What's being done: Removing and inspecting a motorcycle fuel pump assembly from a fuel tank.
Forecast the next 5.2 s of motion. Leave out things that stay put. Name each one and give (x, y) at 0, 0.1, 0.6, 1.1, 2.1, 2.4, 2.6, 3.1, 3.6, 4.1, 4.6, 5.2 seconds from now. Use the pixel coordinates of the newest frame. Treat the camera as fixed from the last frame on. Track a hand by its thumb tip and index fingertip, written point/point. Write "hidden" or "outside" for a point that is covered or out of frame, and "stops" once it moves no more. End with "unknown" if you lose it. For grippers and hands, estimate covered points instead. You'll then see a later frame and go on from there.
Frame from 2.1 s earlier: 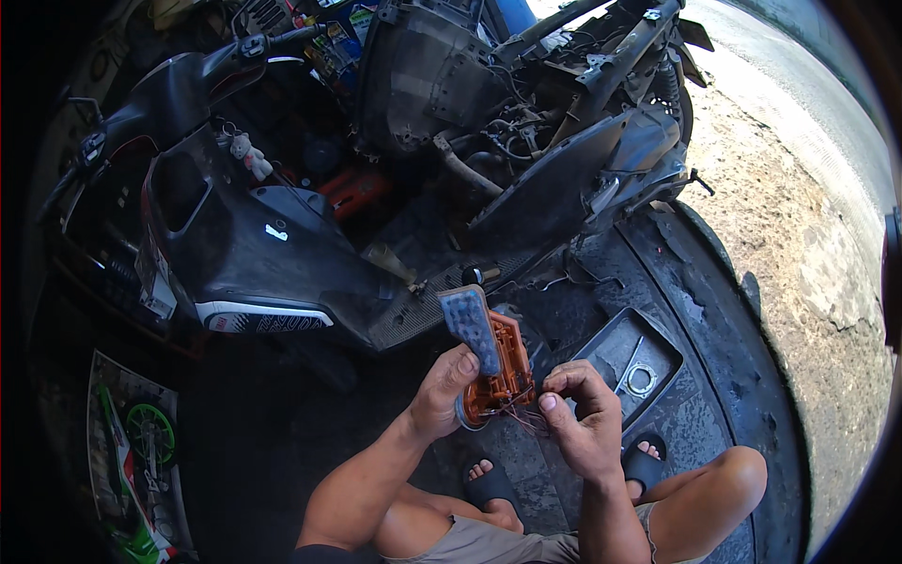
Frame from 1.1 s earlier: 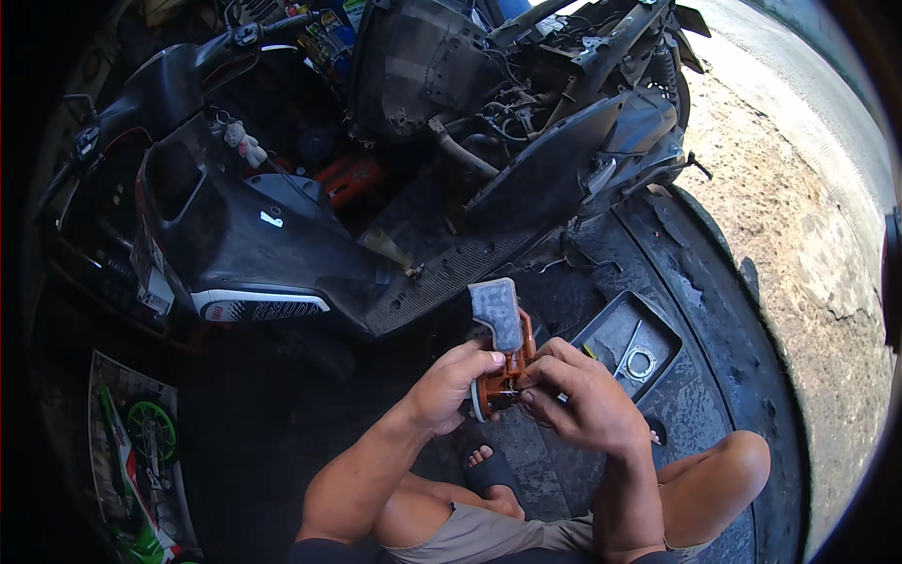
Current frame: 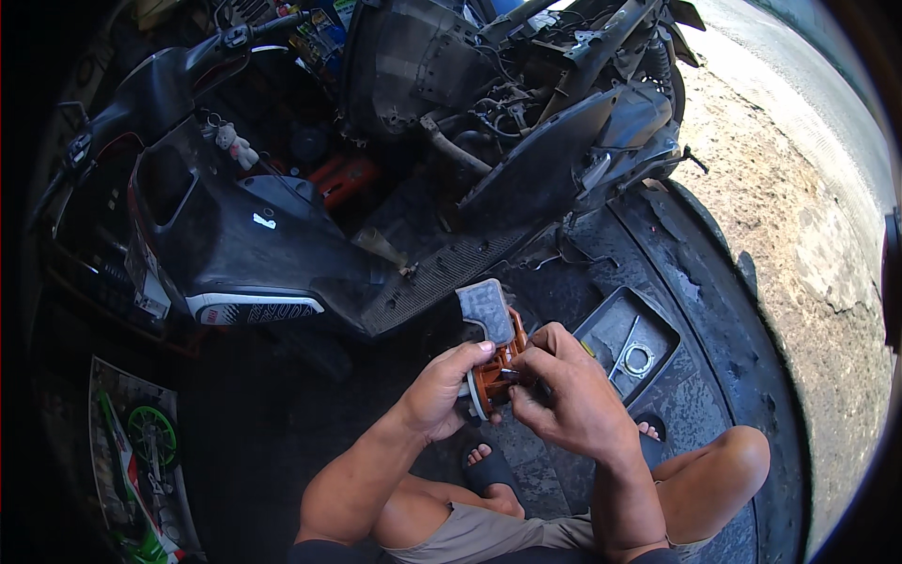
orange fuel pump assembly: (496, 364) (496, 365) (498, 364) (494, 359) (498, 365) (496, 354) (489, 353) (476, 351) (482, 354) (476, 370) (486, 380) (488, 375)
left hand: (482, 342)/(512, 347) (484, 344)/(512, 349) (479, 341)/(515, 343) (484, 341)/(505, 324) (470, 342)/(517, 341) (459, 348)/(515, 328) (459, 359)/(505, 314) (450, 385)/(485, 310) (471, 381)/(473, 324) (481, 396)/(457, 324) (505, 420)/(465, 330) (480, 402)/(470, 305)
right hand: (519, 393)/(520, 367) (518, 392)/(521, 370) (523, 388)/(522, 365) (520, 391)/(521, 367) (543, 392)/(541, 372) (566, 386)/(562, 364) (589, 353)/(582, 346) (506, 408)/(534, 384) (512, 393)/(523, 381) (517, 381)/(519, 371) (515, 375)/(516, 376) (548, 368)/(537, 378)

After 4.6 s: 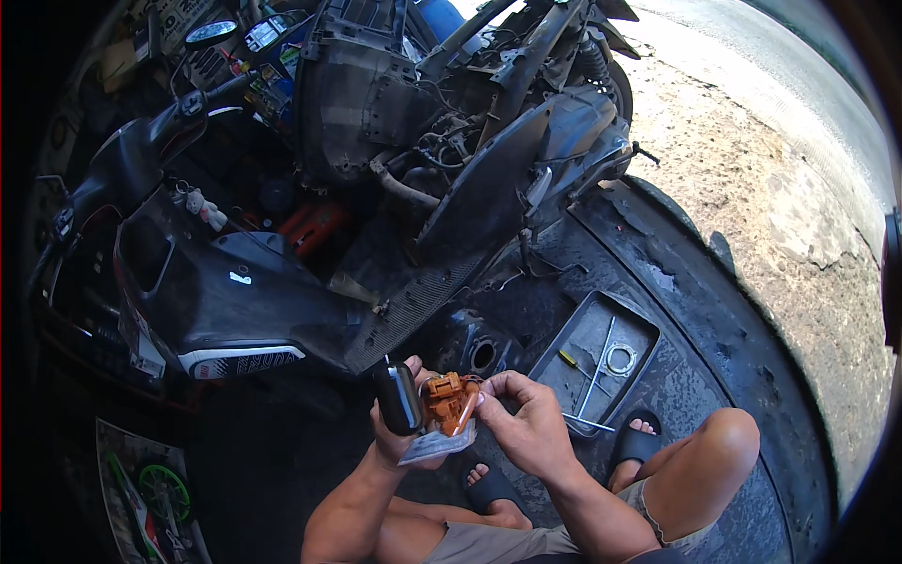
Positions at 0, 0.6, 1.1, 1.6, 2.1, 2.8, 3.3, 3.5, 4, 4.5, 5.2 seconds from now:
orange fuel pump assembly: (447, 403) (450, 398) (427, 392) (432, 395) (442, 405) (428, 399) (435, 397) (426, 391) (440, 369) (422, 363) (399, 373)
left hand: (468, 439)/(417, 361) (444, 425)/(424, 337) (403, 412)/(446, 340) (411, 419)/(445, 345) (422, 425)/(440, 348) (405, 418)/(437, 345) (412, 419)/(444, 349) (402, 407)/(438, 338) (415, 400)/(438, 335) (399, 374)/(436, 336) (366, 384)/(429, 329)
right hand: (476, 396)/(479, 396) (506, 385)/(500, 396) (490, 408)/(489, 379) (491, 410)/(485, 394) (479, 400)/(476, 404) (475, 418)/(479, 398) (480, 382)/(470, 384) (479, 402)/(475, 404) (523, 367)/(519, 356) (544, 359)/(544, 353) (490, 422)/(492, 408)

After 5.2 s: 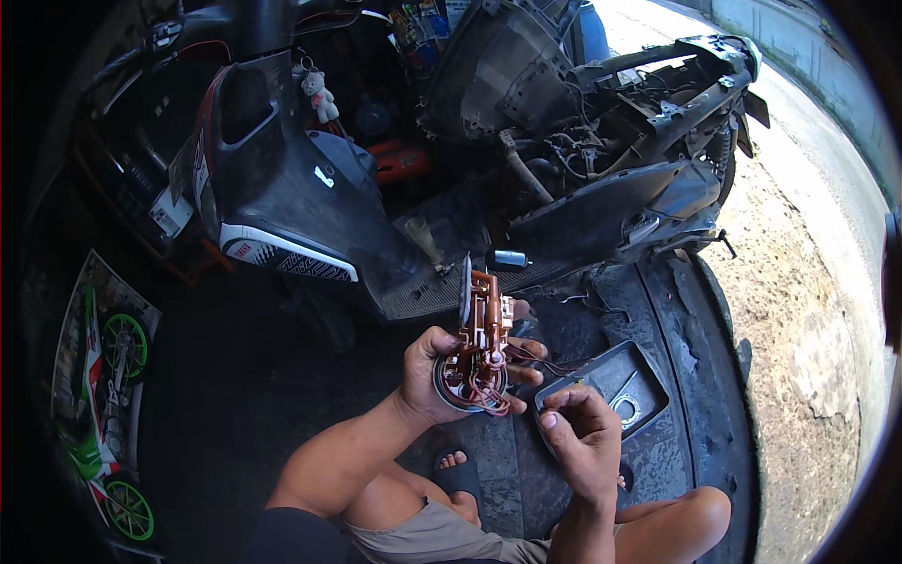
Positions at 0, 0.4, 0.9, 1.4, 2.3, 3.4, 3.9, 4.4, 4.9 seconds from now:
orange fuel pump assembly: (481, 338) (472, 346) (483, 354) (501, 355) (453, 329) (481, 335) (479, 331) (463, 319) (460, 318)
yellow and black handled screwdriver: (586, 402) (586, 402) (586, 402) (586, 402) (586, 402) (586, 402) (587, 397) (583, 357) (514, 384)
left hand: (446, 336)/(523, 310) (438, 339)/(524, 311) (449, 348)/(527, 319) (468, 371)/(525, 332) (431, 325)/(460, 312) (472, 349)/(487, 314) (473, 338)/(481, 309) (457, 324)/(459, 301) (457, 324)/(458, 306)
right hand: (544, 416)/(548, 404) (524, 429)/(527, 415) (536, 428)/(538, 415) (542, 426)/(535, 409) (501, 415)/(501, 418) (585, 397)/(581, 399) (596, 392)/(590, 393) (596, 402)/(598, 379) (561, 446)/(549, 414)

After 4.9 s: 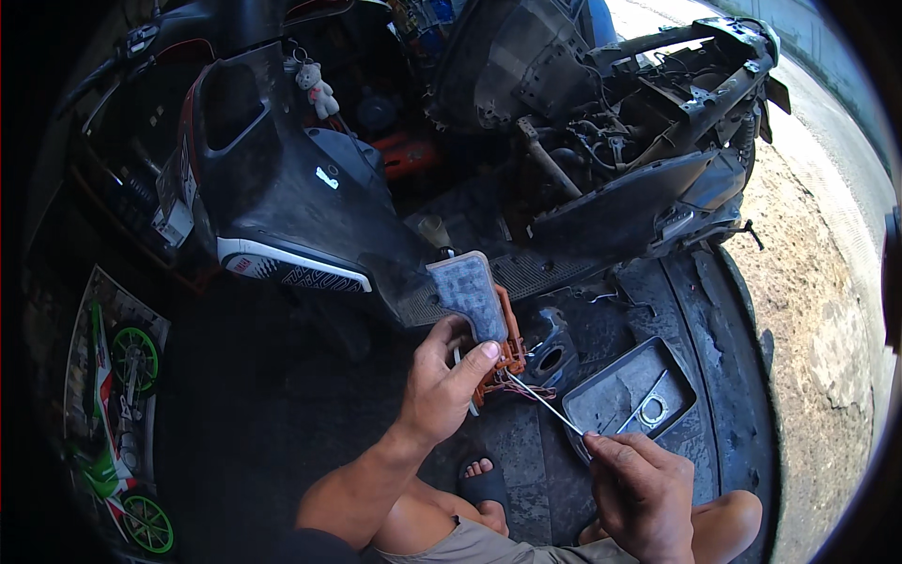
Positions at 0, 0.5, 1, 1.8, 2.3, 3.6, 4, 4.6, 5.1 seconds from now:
orange fuel pump assembly: (493, 336) (501, 343) (499, 335) (492, 328) (459, 314) (422, 326) (417, 327) (413, 323) (434, 321)
yellow and black handled screwdriver: (571, 426) (571, 434) (570, 434) (591, 442) (552, 412) (515, 470) (518, 468) (499, 465) (495, 462)
left hand: (492, 344)/(489, 320) (506, 352)/(499, 331) (501, 340)/(496, 322) (491, 346)/(485, 304) (472, 326)/(457, 292) (419, 349)/(398, 299) (435, 353)/(368, 301) (420, 349)/(379, 295) (408, 335)/(446, 299)
right hand: (608, 472)/(597, 441) (613, 467)/(595, 438) (569, 482)/(570, 434) (587, 490)/(570, 434) (544, 469)/(534, 409) (490, 501)/(490, 448) (490, 503)/(487, 449) (476, 487)/(477, 435) (468, 485)/(476, 437)

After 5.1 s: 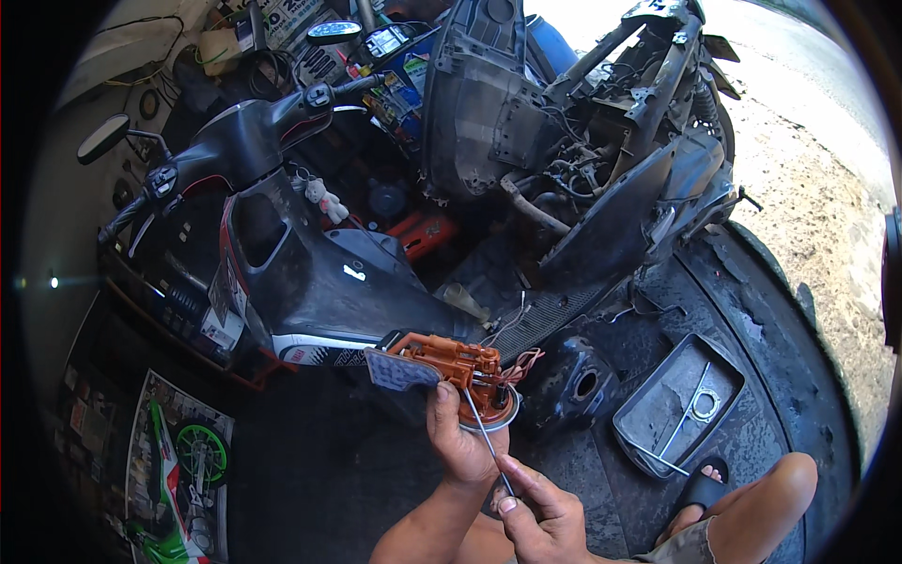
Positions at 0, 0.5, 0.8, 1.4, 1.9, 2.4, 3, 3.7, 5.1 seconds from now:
orange fuel pump assembly: (451, 369) (452, 366) (453, 390) (478, 398) (496, 396) (497, 395) (510, 398) stops
yellow and black handled screwdriver: (498, 462) (508, 494) (557, 509) (552, 470) (563, 462) (561, 455) (565, 449) stops
left hand: (431, 383)/(459, 351) (430, 380)/(463, 334) (417, 406)/(501, 359) (441, 389)/(512, 379) (426, 398)/(527, 366) (445, 381)/(517, 404) (462, 383)/(530, 406) (464, 389)/(529, 406) (463, 390)/(533, 402)
right hand: (500, 498)/(501, 456) (519, 524)/(516, 481) (593, 539)/(575, 505) (600, 503)/(574, 468) (608, 501)/(582, 461) (607, 497)/(582, 455) (607, 492)/(581, 450) (611, 487)/(584, 450) (606, 485)/(579, 442)

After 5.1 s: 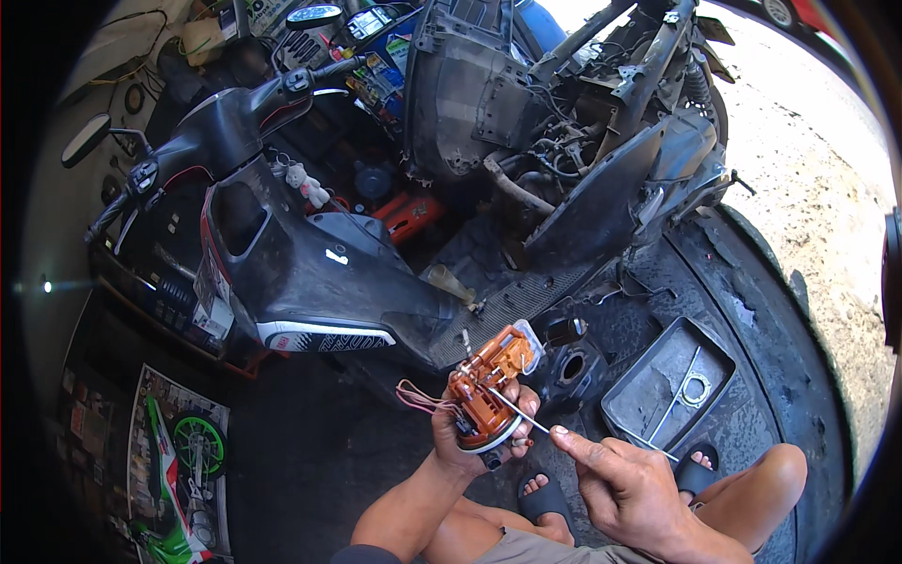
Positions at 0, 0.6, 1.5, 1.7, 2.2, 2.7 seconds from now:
orange fuel pump assembly: (489, 384) (480, 387) (459, 388) (464, 395) (475, 392) (519, 375)
yellow and black handled screwdriver: (545, 430) (550, 442) (573, 448) (578, 418) (641, 397) (677, 396)
left hand: (442, 374)/(514, 387) (434, 383)/(509, 369) (416, 378)/(486, 382) (414, 396)/(491, 392) (431, 389)/(497, 377) (496, 386)/(536, 365)
right hand: (589, 474)/(560, 429) (594, 482)/(561, 440) (591, 481)/(580, 448) (552, 469)/(567, 445) (635, 400)/(622, 411) (656, 406)/(664, 409)

